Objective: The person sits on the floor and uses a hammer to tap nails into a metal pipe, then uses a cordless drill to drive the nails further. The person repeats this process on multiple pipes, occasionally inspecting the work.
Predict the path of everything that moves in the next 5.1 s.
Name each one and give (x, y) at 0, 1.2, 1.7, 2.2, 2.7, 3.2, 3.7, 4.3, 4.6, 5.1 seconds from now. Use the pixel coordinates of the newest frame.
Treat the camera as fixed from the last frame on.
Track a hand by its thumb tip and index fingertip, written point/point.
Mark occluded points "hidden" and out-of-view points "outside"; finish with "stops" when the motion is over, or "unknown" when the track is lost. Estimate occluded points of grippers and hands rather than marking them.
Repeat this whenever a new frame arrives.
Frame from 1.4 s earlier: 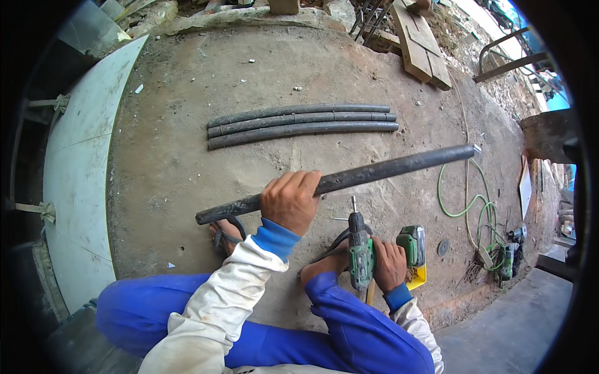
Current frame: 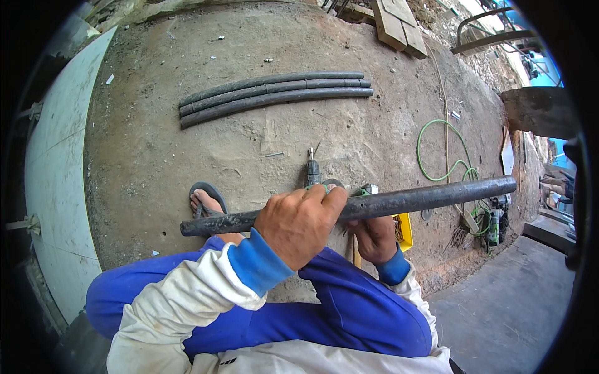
dark metal pipe: (354, 208) (339, 256) (341, 254) (334, 217) (255, 184) (176, 170) (101, 268) (72, 324) (83, 372) outside
green cordless drill: (329, 191) (329, 191) (329, 191) (329, 191) (324, 203) (441, 220) (415, 314) (411, 344) (395, 368) outside
long brass-colored screw: hidden hidden hidden (343, 229) (283, 206) (238, 215) (170, 301) (149, 365) outside outside
left hand: (333, 218)/(334, 194) (339, 275)/(319, 250) (341, 277)/(324, 249) (334, 230)/(321, 229) (265, 215)/(259, 208) (205, 239)/(205, 222) (152, 325)/(149, 284) outside/(112, 329) outside/(107, 366) outside
right hand: (346, 224)/(344, 206) (345, 267)/(342, 259) (348, 266)/(340, 262) (353, 231)/(335, 242) (333, 210)/(328, 185) (422, 236)/(413, 206) (407, 320)/(395, 279) (407, 354)/(392, 306) outside/(382, 333) outside/(334, 359)

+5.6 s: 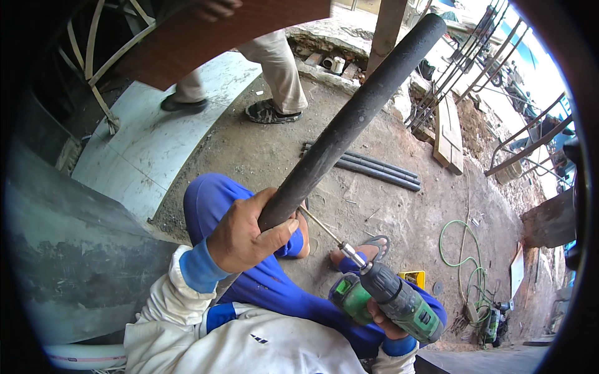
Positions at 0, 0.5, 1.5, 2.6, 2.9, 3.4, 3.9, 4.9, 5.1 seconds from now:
dark metal pipe: (298, 185) (345, 191) (367, 155) (364, 154) (371, 169) (369, 170) (394, 180) (398, 195) (380, 178)
green cordless drill: (391, 302) (404, 295) (393, 300) (399, 298) (400, 307) (395, 309) (410, 290) (365, 278) (379, 247)
long brass-colored screw: (321, 225) (360, 221) (374, 192) (370, 192) (374, 204) (372, 203) (403, 210) (393, 186) (392, 183)
left hand: (296, 226)/(290, 214) (348, 219)/(321, 195) (378, 206)/(349, 151) (375, 213)/(342, 156) (377, 223)/(347, 166) (378, 224)/(345, 171) (380, 207)/(388, 165) (385, 209)/(394, 181) (376, 190)/(379, 166)
right hand: (367, 319)/(376, 298) (394, 314)/(392, 286) (376, 306)/(395, 312) (377, 296)/(391, 290) (375, 306)/(391, 302) (376, 305)/(392, 312) (403, 302)/(402, 284) (396, 250)/(381, 246) (395, 245)/(379, 238)

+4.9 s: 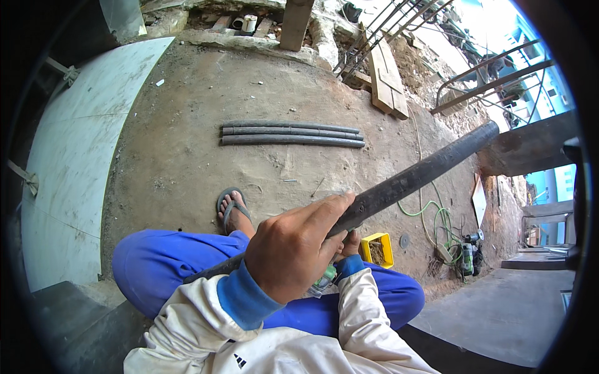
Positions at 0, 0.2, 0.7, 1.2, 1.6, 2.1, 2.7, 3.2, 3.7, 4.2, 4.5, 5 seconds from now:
dark metal pipe: (356, 210) (325, 184) (297, 165) (302, 209) (302, 211) (303, 212) (302, 214) (301, 214) (301, 213) (296, 221) stops
green cordless drill: (329, 269) (336, 234) (388, 223) (363, 239) (362, 235) (362, 240) (362, 239) (362, 239) (360, 243) stops
long brass-colored screw: (346, 196) (342, 187) (313, 174) (314, 215) (314, 215) (314, 219) (314, 219) (312, 219) (312, 221) stops
left hand: (341, 231)/(347, 193) (322, 202)/(321, 166) (302, 179)/(292, 172) (301, 218)/(291, 217) (302, 220)/(291, 218) (298, 223)/(291, 219) stops
right hand: (355, 231)/(337, 229) (353, 228)/(333, 223) (372, 226)/(374, 218) (362, 251)/(361, 236) (360, 249)/(357, 231) (361, 247)/(358, 233) (361, 244)/(359, 233) (361, 242)/(357, 231) (359, 245)/(356, 234) (361, 251)/(358, 240) (360, 250)/(355, 238) (358, 247)/(354, 235)

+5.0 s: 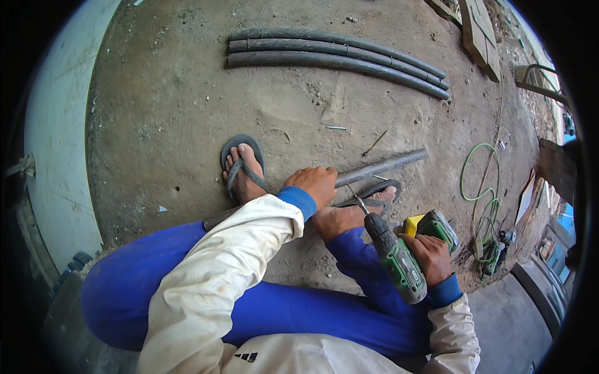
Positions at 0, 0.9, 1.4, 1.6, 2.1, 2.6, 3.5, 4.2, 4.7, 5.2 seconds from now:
dark metal pipe: (335, 181) (339, 176) (369, 114) (384, 50) outside (442, 83) (413, 159) (406, 128) (418, 145) (423, 156)
green cordless drill: (405, 254) (406, 245) (417, 211) (429, 210) (467, 220) (394, 197) (373, 194) (399, 244) (402, 244) (398, 254)
long brass-colored screw: (354, 194) (353, 187) (384, 128) (418, 88) (258, 116) (443, 128) (412, 173) (408, 146) (419, 161) (424, 168)
left hand: (331, 191)/(324, 180) (332, 182)/(324, 168) (342, 119)/(349, 82) (341, 71)/(353, 6) unknown
right hand: (405, 256)/(405, 238) (406, 249)/(402, 227) (417, 228)/(421, 213) (425, 225)/(431, 213) (454, 233)/(459, 220) (386, 206)/(395, 185) (384, 204)/(390, 189) (377, 247)/(388, 230) (380, 249)/(391, 230) (381, 253)/(387, 238)

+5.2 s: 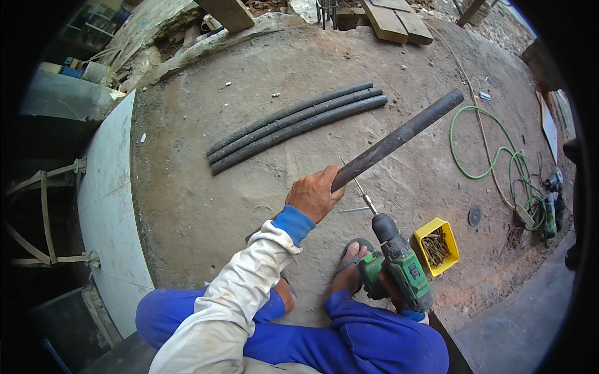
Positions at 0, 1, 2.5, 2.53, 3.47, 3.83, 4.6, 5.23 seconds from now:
dark metal pipe: (348, 173) (345, 154) (389, 128) stops
dark metal pipe: (297, 129) (297, 129) (282, 156) (280, 161) (309, 209) (304, 206) (318, 210) (326, 211)
green cordless drill: (398, 271) (385, 256) (405, 165) (408, 163) (423, 168) stops
wooden-handled claw hammer: (402, 235) (402, 235) (402, 235) (402, 235) hidden hidden (401, 248) (386, 242)
long brass-colored screw: (357, 182) (353, 167) (410, 131) (410, 131) hidden hidden hidden hidden
short silver nail: (300, 186) (300, 186) (300, 186) (300, 186) (300, 186) (300, 186) (300, 186) (314, 198)
left hand: (344, 186)/(334, 174) (338, 174)/(333, 153) (260, 174)/(256, 163) (254, 182)/(251, 171) (292, 221)/(290, 209) (293, 218)/(290, 204) (311, 218)/(310, 205) (304, 180)/(302, 176)
right hand: (377, 276)/(384, 260) (375, 261)/(386, 240) (409, 176)/(407, 150) (415, 172)/(412, 146) (377, 218)/(377, 202) (377, 213)/(377, 207) (391, 269)/(405, 259) (381, 268)/(380, 265)

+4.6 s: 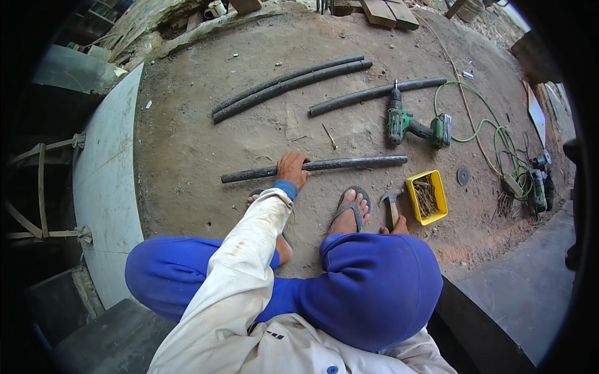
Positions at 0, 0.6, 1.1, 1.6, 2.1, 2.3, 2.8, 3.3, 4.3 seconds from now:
wooden-handled claw hammer: (394, 213) (374, 194) (373, 185) (382, 181) (385, 179) stops
short silver nail: (299, 138) (312, 149) (322, 157) (330, 154) (322, 145) (316, 148) (317, 153) (316, 159) (317, 158)
left hand: (308, 173)/(307, 160) (302, 139)/(300, 136) (326, 160)/(324, 156) (334, 158)/(331, 154) (325, 149)/(322, 144) (317, 154)/(314, 148) (320, 157)/(316, 154) stops
right hand: (386, 229)/(399, 219) (377, 218)/(375, 218) (375, 200)/(371, 203) (384, 199)/(384, 202) (383, 199)/(385, 202) (384, 195)/(385, 196) (383, 193)/(382, 202) (387, 192)/(388, 198) (388, 195)/(391, 200)

